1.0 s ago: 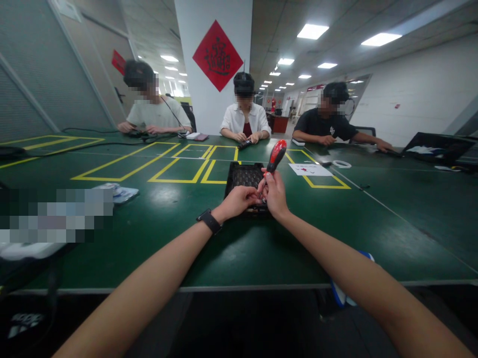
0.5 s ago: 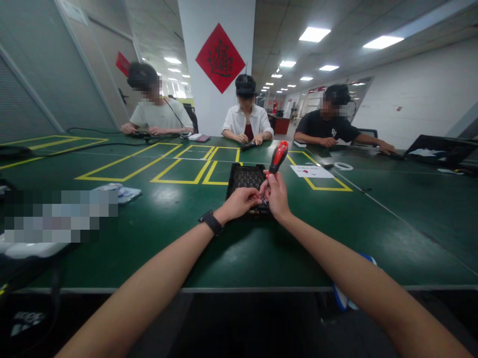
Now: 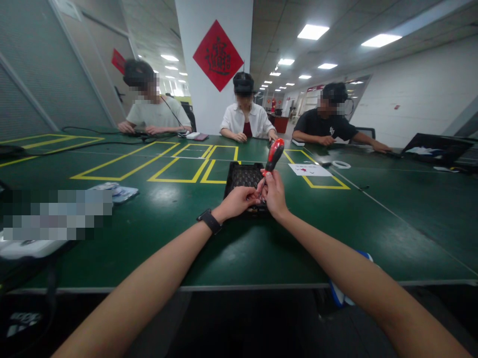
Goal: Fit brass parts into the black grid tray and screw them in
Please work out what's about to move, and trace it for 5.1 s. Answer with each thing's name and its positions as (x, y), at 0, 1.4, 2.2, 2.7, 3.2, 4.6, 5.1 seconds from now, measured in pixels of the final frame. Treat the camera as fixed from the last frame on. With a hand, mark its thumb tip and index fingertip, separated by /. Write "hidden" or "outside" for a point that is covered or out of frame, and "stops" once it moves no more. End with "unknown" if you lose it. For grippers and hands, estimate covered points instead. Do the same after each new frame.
red and black screwdriver: (273, 159) (277, 160) (275, 159) (279, 162) (226, 138) (204, 179) (207, 180)
black grid tray: (246, 186) (246, 186) (246, 186) (246, 186) (246, 186) hidden (355, 205)
left hand: (261, 202)/(257, 204) (261, 202)/(258, 201) (260, 201)/(260, 202) (258, 197)/(260, 198) (220, 170)/(219, 175) (208, 187)/(206, 193) (215, 188)/(207, 187)
right hand: (270, 173)/(262, 173) (273, 173)/(266, 172) (271, 173)/(264, 172) (270, 174)/(265, 172) (291, 164)/(293, 164) unknown

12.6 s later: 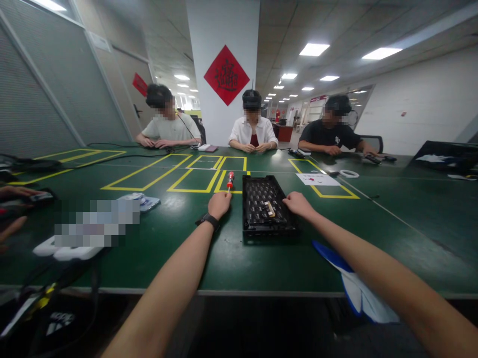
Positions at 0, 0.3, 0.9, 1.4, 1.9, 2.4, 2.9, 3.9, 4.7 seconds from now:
red and black screwdriver: (230, 184) (250, 170) (298, 191) (294, 194) (289, 196) stops
small brass part: (268, 209) (264, 208) (264, 207) (264, 207) (261, 201) (255, 214) (256, 219) (253, 221) (252, 220)
left hand: (230, 192)/(229, 201) (247, 189)/(244, 198) (244, 195)/(241, 189) (239, 196)/(240, 189) (240, 195)/(239, 186) (241, 197)/(237, 186) (241, 197)/(242, 188) stops
right hand: (284, 200)/(288, 206) (269, 183)/(269, 184) (290, 190)/(293, 199) (275, 194)/(279, 196) (262, 201)/(266, 205) (261, 217)/(259, 216) (261, 218)/(260, 217) (258, 220)/(256, 218) (258, 221)/(256, 219)

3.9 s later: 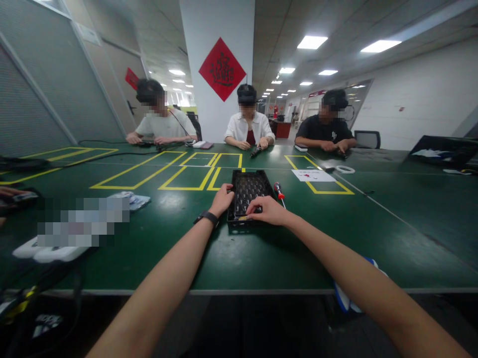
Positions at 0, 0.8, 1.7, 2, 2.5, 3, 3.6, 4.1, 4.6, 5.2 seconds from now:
left hand: (231, 194)/(233, 186) (232, 193)/(233, 187) (231, 194)/(234, 188) (231, 194)/(234, 187) (232, 193)/(236, 189) (232, 193)/(240, 196) stops

